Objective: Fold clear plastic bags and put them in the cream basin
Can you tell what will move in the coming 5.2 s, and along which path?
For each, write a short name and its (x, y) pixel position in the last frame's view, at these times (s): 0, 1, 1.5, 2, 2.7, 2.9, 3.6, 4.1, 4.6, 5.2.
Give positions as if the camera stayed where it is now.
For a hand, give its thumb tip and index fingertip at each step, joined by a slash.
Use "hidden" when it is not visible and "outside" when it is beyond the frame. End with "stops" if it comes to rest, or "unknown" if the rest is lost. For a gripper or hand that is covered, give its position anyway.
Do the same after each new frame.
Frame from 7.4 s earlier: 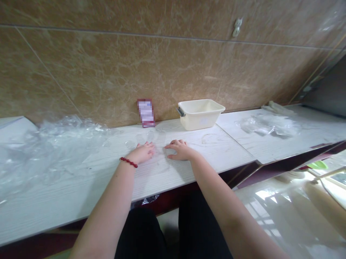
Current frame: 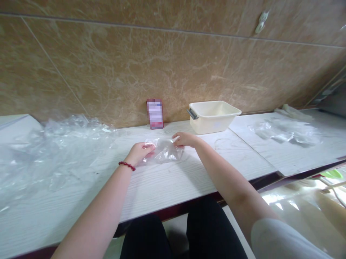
left hand: (156, 147)/(155, 147) (150, 143)/(146, 137) (154, 153)/(152, 147) unknown
right hand: (172, 144)/(172, 139) (173, 142)/(172, 135) (174, 140)/(172, 135) (173, 140)/(173, 134) (178, 134)/(175, 133) (179, 132)/(177, 132) (179, 131)/(177, 132) (178, 131)/(175, 132) (176, 132)/(173, 131) (161, 148)/(162, 140)

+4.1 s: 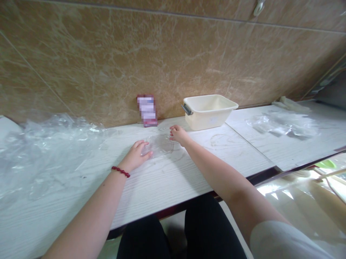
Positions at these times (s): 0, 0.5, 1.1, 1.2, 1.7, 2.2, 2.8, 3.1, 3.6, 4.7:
clear plastic bag: (159, 145) (159, 146) (154, 147) (153, 147) (150, 148) (150, 147) (151, 148) (152, 147) (153, 148) (156, 139)
left hand: (152, 153)/(148, 144) (152, 154)/(150, 145) (148, 150)/(146, 143) (142, 150)/(142, 144) (133, 146)/(135, 145) (140, 147)/(139, 143) (150, 148)/(151, 140) (147, 150)/(144, 142) (149, 149)/(142, 141) (147, 141)/(154, 138)
right hand: (172, 129)/(169, 129) (170, 129)/(166, 129) (154, 147)/(156, 138) (153, 148)/(156, 138) (150, 150)/(154, 138) unknown

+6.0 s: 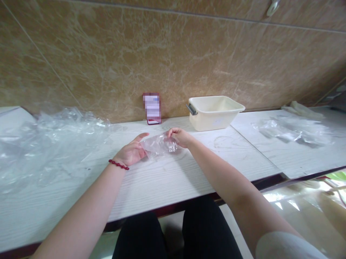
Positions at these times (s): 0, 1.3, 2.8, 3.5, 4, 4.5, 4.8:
clear plastic bag: (159, 145) (157, 141) (162, 144) (156, 146) (153, 132) (156, 131) (155, 146)
left hand: (144, 142)/(150, 133) (153, 148)/(152, 137) (151, 149)/(150, 140) (155, 151)/(152, 140) (148, 139)/(141, 125) (147, 137)/(136, 125) (155, 144)/(156, 142)
right hand: (169, 137)/(170, 136) (165, 141)/(166, 130) (176, 134)/(171, 134) (158, 146)/(159, 137) (165, 128)/(165, 133) (163, 130)/(164, 132) (159, 137)/(160, 139)

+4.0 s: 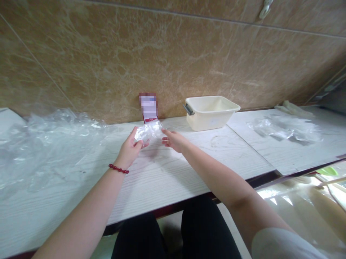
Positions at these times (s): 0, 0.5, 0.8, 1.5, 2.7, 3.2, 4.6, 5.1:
clear plastic bag: (150, 132) (153, 132) (153, 147) (149, 139) (155, 142) (161, 131) hidden hidden
left hand: (145, 140)/(138, 126) (145, 138)/(133, 126) (152, 145)/(153, 142) (151, 140)/(151, 133) (148, 137)/(152, 132) (149, 137)/(157, 135) (149, 138)/(157, 138) (149, 138)/(157, 138)
right hand: (162, 128)/(162, 133) (160, 131)/(161, 132) (156, 138)/(157, 139) (156, 137)/(156, 137) (160, 135)/(162, 136) (167, 124)/(168, 126) (212, 110)/(213, 109) (215, 110)/(211, 108)

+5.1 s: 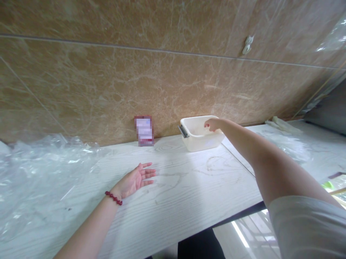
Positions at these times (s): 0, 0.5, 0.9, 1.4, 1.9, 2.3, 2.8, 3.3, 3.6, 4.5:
crumpled clear plastic bag: hidden hidden hidden hidden hidden (41, 183) (48, 184) (39, 185) (33, 187) (19, 189)
left hand: (144, 165)/(152, 164) (143, 165)/(152, 164) (143, 164)/(152, 164) (145, 167)/(152, 165) (141, 170)/(145, 166) (65, 177)/(56, 169) (53, 172)/(48, 175) (39, 168)/(35, 168) (37, 163)/(30, 162) (26, 150)/(16, 146)
right hand: (210, 130)/(205, 127) (206, 133)/(207, 133) (211, 133)/(207, 131) (181, 127)/(181, 128) (151, 160)/(150, 156) (151, 160)/(149, 158) (151, 161)/(148, 161) stops

